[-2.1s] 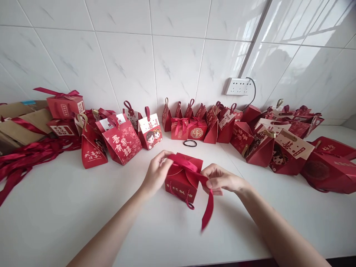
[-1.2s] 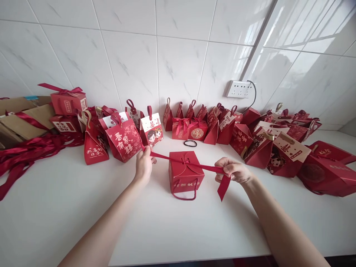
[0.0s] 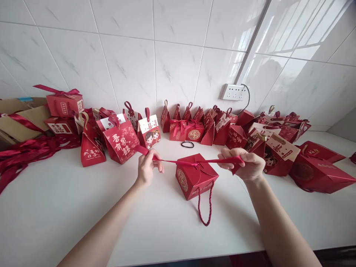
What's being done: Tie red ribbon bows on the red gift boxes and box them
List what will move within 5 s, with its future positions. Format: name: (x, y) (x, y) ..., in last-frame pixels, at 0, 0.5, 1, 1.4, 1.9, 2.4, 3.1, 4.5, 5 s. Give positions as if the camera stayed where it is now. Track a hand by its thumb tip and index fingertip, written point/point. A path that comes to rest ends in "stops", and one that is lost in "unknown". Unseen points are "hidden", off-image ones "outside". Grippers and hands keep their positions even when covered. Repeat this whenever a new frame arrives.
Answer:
square red gift box with cord handles: (196, 177) (189, 176) (189, 174) (188, 174) (188, 179) (187, 182) (186, 185) (185, 188) (182, 179)
red satin ribbon: (195, 163) (189, 161) (191, 162) (189, 162) (194, 179) (195, 181) (193, 180) (182, 108) (168, 121)
left hand: (156, 149)/(159, 160) (143, 146)/(148, 156) (152, 146)/(156, 150) (155, 149)/(142, 139) (181, 168)/(184, 171) (185, 170)/(185, 171) (183, 169)/(182, 173) (173, 105)/(177, 121) (165, 99)/(173, 111)
right hand: (241, 157)/(245, 166) (237, 151)/(242, 160) (241, 148)/(241, 159) (209, 150)/(209, 157) (191, 165)/(187, 170) (192, 166)/(191, 170) (196, 178)/(202, 181) (190, 123)/(182, 129) (200, 114)/(194, 114)

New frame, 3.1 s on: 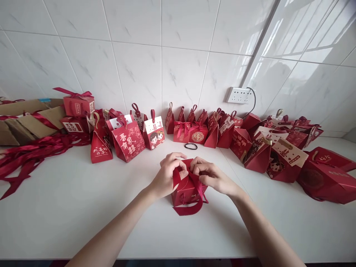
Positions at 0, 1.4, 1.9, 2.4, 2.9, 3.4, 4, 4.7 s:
square red gift box with cord handles: (187, 186) (185, 187) (183, 178) (184, 182) (184, 180) (188, 180) (192, 183) (190, 184)
red satin ribbon: (195, 182) (184, 112) (171, 124) (175, 122) (196, 118) (188, 111) (210, 112) (195, 110)
left hand: (185, 170)/(184, 174) (177, 109)/(180, 124) (169, 104)/(177, 114) (180, 106)/(191, 113) (192, 114)/(193, 123) (191, 106)/(191, 107) (217, 125)/(213, 122) (194, 106)/(201, 113)
right hand: (197, 179)/(204, 183) (192, 126)/(185, 131) (202, 118)/(196, 117) (211, 114)/(219, 120) (208, 104)/(205, 114) (216, 101)/(216, 100) (216, 103)/(222, 99) (198, 123)/(198, 130)

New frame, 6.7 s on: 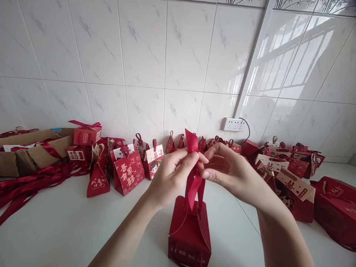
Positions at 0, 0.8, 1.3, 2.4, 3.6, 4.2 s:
red satin ribbon: (194, 163) (194, 153) (190, 152) (192, 153) (208, 157) (201, 163)
left hand: (198, 152)/(211, 161) (201, 154)/(212, 161) (195, 151)/(208, 157) (196, 150)/(208, 158) (215, 165)/(210, 166) (190, 161)/(191, 169)
right hand: (200, 173)/(210, 167) (201, 169)/(197, 163) (194, 165)/(192, 151) (201, 159)/(198, 156) (215, 146)/(214, 149) (233, 156)/(237, 163)

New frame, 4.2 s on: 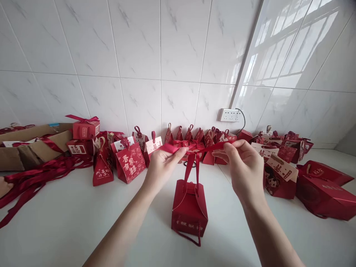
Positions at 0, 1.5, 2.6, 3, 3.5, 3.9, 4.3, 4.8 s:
square red gift box with cord handles: (190, 208) (189, 217) (185, 266) outside outside outside outside (196, 263)
red satin ribbon: (196, 150) (190, 201) (186, 244) (186, 253) (193, 247) stops
small red gift box with tied bow: hidden (71, 222) (71, 222) (71, 222) (86, 221) (104, 225) (116, 230) (146, 199)
left hand: (186, 148)/(188, 155) (178, 203)/(169, 213) (165, 243)/(151, 266) (164, 257)/outside (101, 209)/(74, 190) (123, 229)/(66, 238) (142, 227)/(74, 246) (144, 208)/(120, 188)
right hand: (225, 142)/(228, 148) (207, 208)/(214, 222) (203, 235)/(213, 252) (211, 253)/outside (217, 258)/outside (216, 254)/outside (217, 250)/outside (219, 250)/outside

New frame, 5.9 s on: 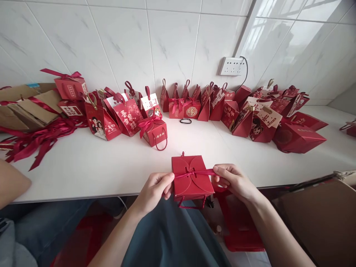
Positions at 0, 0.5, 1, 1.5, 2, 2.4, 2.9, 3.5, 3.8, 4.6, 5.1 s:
red satin ribbon: (191, 173) (187, 172) (188, 168) (191, 161) (191, 163) (189, 160) (191, 162) (190, 162) (188, 167) stops
left hand: (173, 173)/(164, 193) (177, 175)/(171, 186) (179, 167)/(178, 173) (190, 155)/(193, 158) (184, 158)/(185, 160) (189, 165)/(189, 168) (185, 157)/(186, 171) (178, 158)/(181, 163) (174, 170)/(177, 171) (174, 167)/(170, 181) (173, 166)/(169, 180)
right hand: (213, 164)/(217, 182) (194, 161)/(188, 170) (189, 162)/(189, 157) (189, 162)/(187, 165) (188, 161)/(197, 158) (191, 159)/(195, 160) (193, 159)/(194, 161) (196, 164)/(194, 170) (200, 165)/(199, 172) (198, 165)/(210, 182) (198, 163)/(206, 176)

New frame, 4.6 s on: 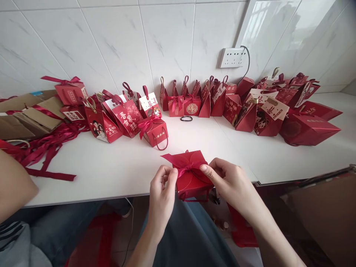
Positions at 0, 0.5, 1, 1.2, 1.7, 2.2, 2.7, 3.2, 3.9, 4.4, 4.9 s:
square red gift box with cord handles: (192, 176) (192, 175) (192, 174) (192, 174) (191, 171) (190, 171) (185, 166) (185, 166) (186, 164) stops
red satin ribbon: (187, 167) (188, 166) (188, 165) (188, 165) (187, 163) (188, 162) (184, 159) (184, 159) (184, 155) stops
left hand: (174, 167)/(171, 182) (174, 167)/(170, 181) (172, 165)/(170, 178) (172, 165)/(171, 177) (171, 165)/(170, 176) (161, 163)/(167, 166) (133, 167)/(144, 163) (144, 168)/(150, 172) (168, 167)/(164, 183) (190, 212)/(194, 221) (175, 146)/(177, 150)
right hand: (199, 165)/(212, 181) (198, 163)/(208, 175) (205, 162)/(211, 171) (206, 162)/(214, 170) (206, 161)/(215, 169) (211, 157)/(214, 162) (217, 168)/(230, 152) (216, 168)/(220, 161) (210, 157)/(209, 172) (184, 181)/(189, 199) (172, 184)/(166, 197)

